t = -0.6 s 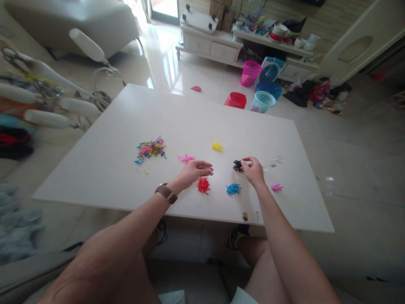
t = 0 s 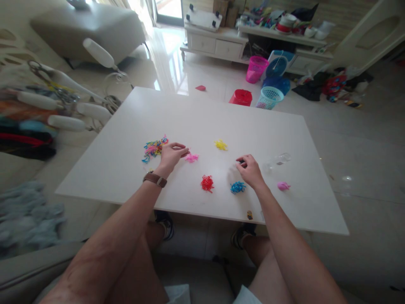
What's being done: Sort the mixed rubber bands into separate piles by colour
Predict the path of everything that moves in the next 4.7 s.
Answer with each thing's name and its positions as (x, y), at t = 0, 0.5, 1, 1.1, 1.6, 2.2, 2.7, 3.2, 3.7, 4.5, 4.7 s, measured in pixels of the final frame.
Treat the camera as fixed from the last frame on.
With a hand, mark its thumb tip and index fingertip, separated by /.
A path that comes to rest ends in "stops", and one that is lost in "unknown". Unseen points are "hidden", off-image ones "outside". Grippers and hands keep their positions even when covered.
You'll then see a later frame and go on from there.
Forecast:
black rubber band: hidden hidden hidden hidden hidden hidden hidden (165, 147) (212, 162) (249, 161) hidden
left hand: (192, 149)/(186, 149) (182, 156)/(184, 153) (173, 154)/(175, 151) (167, 154)/(170, 150) (162, 158)/(165, 156) (162, 157)/(163, 154) (157, 147)/(157, 148) (165, 145)/(163, 144) (211, 163)/(210, 160) (222, 165)/(219, 167) (223, 167)/(218, 168)
right hand: (237, 163)/(236, 162) (236, 165)/(234, 163) (234, 166)/(233, 164) (234, 166)/(232, 165) (233, 167)/(232, 166) (233, 169)/(231, 168) (232, 170)/(230, 168) (231, 171)/(228, 170) (220, 168)/(220, 164) (247, 160)/(249, 161) (233, 164)/(233, 162)

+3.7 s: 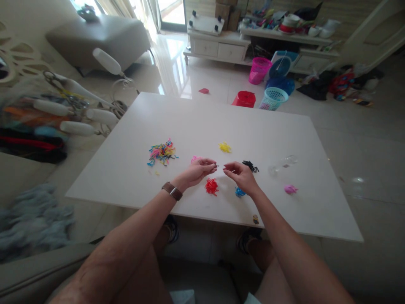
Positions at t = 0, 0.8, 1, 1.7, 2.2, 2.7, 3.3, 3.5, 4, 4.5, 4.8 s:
black rubber band: (216, 165) (254, 163) hidden hidden hidden hidden hidden hidden hidden hidden hidden
blue rubber band: hidden (226, 172) (229, 175) (242, 181) hidden hidden hidden hidden hidden hidden hidden
blue rubber band: hidden hidden hidden hidden hidden hidden hidden hidden hidden (188, 159) (216, 166)
left hand: (216, 166)/(214, 164) (227, 169)/(223, 170) (228, 170)/(223, 172) (224, 169)/(220, 171) (213, 167)/(211, 167) (166, 163)/(166, 159) (170, 162)/(169, 158) (169, 163)/(170, 162) (167, 156)/(166, 154) (188, 155)/(185, 153) (217, 166)/(215, 162)
right hand: (225, 171)/(224, 168) (252, 163)/(254, 164) (238, 167)/(237, 165) (247, 186)/(242, 183) (246, 184)/(242, 182) (246, 184)/(241, 182) (244, 184)/(241, 182) (244, 184)/(241, 182) (244, 184)/(241, 182) (236, 178)/(236, 180) (225, 171)/(225, 174)

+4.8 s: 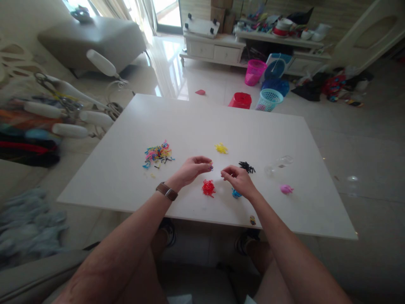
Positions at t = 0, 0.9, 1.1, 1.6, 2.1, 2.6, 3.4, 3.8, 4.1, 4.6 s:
blue rubber band: (212, 167) (225, 172) (225, 171) (224, 170) (226, 168) (243, 164) (243, 184) hidden hidden hidden
yellow rubber band: hidden hidden hidden (207, 162) (218, 163) (222, 150) hidden hidden hidden hidden
left hand: (213, 167)/(211, 163) (198, 162)/(199, 161) (191, 161)/(193, 160) (208, 165)/(207, 162) (219, 165)/(219, 163) (226, 154)/(223, 148) (219, 165)/(220, 161) (183, 161)/(184, 159) (172, 166)/(172, 161) (158, 160)/(160, 157)
right hand: (221, 173)/(221, 175) (223, 173)/(225, 171) (224, 172)/(227, 170) (223, 172)/(225, 170) (226, 169)/(226, 168) (244, 164)/(245, 164) (244, 188)/(242, 185) (240, 183)/(238, 182) (237, 179)/(236, 181) (236, 176)/(235, 179)

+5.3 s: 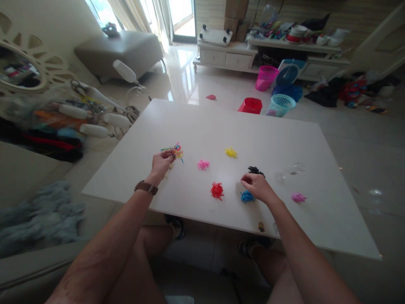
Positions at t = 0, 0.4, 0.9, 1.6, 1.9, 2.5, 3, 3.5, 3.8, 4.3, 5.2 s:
small bunch of black rubber bands: (173, 156) (173, 157) (175, 158) (178, 159) (202, 168) (225, 181) (227, 179) (229, 180) (232, 181) (234, 176) (251, 172)
left hand: (177, 155)/(176, 152) (172, 157)/(172, 154) (171, 154)/(173, 155) (177, 157)/(177, 156) (203, 166)/(204, 167) (226, 182)/(227, 183) (229, 180)/(228, 180) (232, 180)/(231, 182) (230, 182)/(232, 178) (233, 175)/(233, 175) (253, 171)/(250, 170)
right hand: (243, 181)/(242, 184) (241, 183)/(241, 185) (241, 183)/(240, 187) (241, 183)/(240, 187) (230, 179)/(230, 181) (235, 168)/(236, 170) (258, 168)/(259, 168) (230, 179)/(229, 179) (257, 168)/(257, 169) (239, 175)/(239, 175) (272, 170)/(270, 170)

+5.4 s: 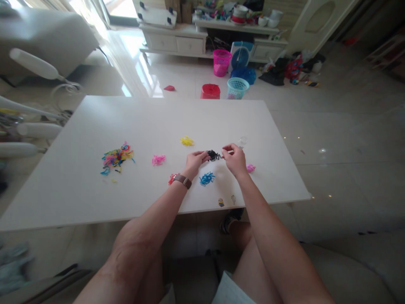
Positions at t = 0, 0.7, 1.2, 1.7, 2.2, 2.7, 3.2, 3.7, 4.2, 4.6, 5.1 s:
blue rubber band: hidden hidden hidden hidden hidden hidden hidden (190, 161) (199, 155) (209, 172) hidden
left hand: (208, 152)/(206, 152) (184, 136)/(184, 132) (148, 138)/(151, 134) (101, 161)/(98, 159) (116, 160)/(116, 160) (107, 154)/(105, 155) (139, 149)/(139, 145) (192, 164)/(189, 159) (195, 156)/(192, 155) (199, 159)/(197, 156) (201, 160)/(199, 160)
right hand: (223, 150)/(222, 150) (222, 151)/(221, 152) (216, 155)/(214, 156) (206, 158)/(206, 160) (196, 158)/(195, 160) (198, 158)/(197, 160) (198, 158)/(198, 160) (188, 158)/(189, 158) (198, 154)/(200, 154) (210, 172)/(208, 172) (204, 162)/(205, 163)

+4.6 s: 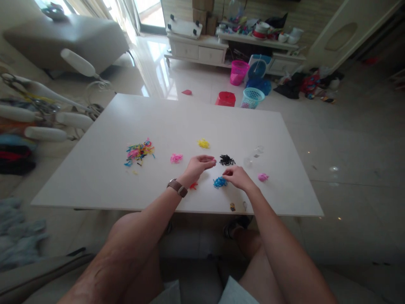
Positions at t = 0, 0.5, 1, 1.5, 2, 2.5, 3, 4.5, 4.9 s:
blue rubber band: hidden (220, 165) (219, 168) (223, 175) hidden hidden hidden hidden hidden
pink rubber band: (215, 160) (218, 167) (216, 169) (182, 154) hidden hidden hidden hidden hidden
yellow rubber band: hidden hidden hidden hidden hidden hidden hidden (135, 158) (156, 157)
left hand: (218, 162)/(214, 159) (219, 163)/(216, 163) (217, 164)/(214, 165) (184, 152)/(183, 151) (172, 157)/(173, 154) (146, 153)/(146, 150) (137, 165)/(137, 163) (139, 158)/(138, 159) (157, 155)/(154, 155)
right hand: (224, 176)/(222, 175) (220, 166)/(221, 167) (219, 168)/(218, 169) (223, 178)/(223, 178) (223, 176)/(222, 177) (220, 173)/(219, 175) (215, 173)/(214, 175) (212, 174)/(211, 177) (209, 172)/(208, 175)

